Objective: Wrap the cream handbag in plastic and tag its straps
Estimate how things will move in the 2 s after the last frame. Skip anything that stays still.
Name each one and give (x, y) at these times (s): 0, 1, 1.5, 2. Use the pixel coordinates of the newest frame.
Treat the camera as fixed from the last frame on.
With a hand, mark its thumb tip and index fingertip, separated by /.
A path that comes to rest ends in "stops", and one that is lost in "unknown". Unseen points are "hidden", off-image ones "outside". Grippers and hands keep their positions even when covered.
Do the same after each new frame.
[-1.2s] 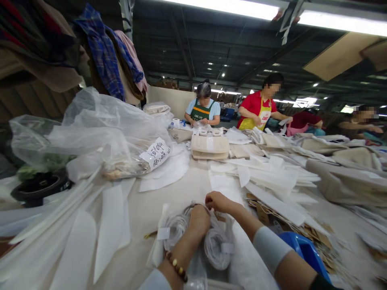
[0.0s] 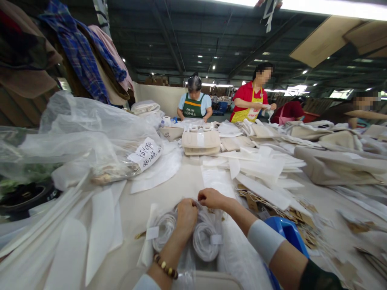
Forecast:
cream strap end with white wrapping: (198, 205) (199, 199) (200, 194) (203, 195)
right hand: (197, 204)/(199, 203) (209, 194)/(202, 192) (201, 196)/(199, 191) (202, 187)/(200, 187)

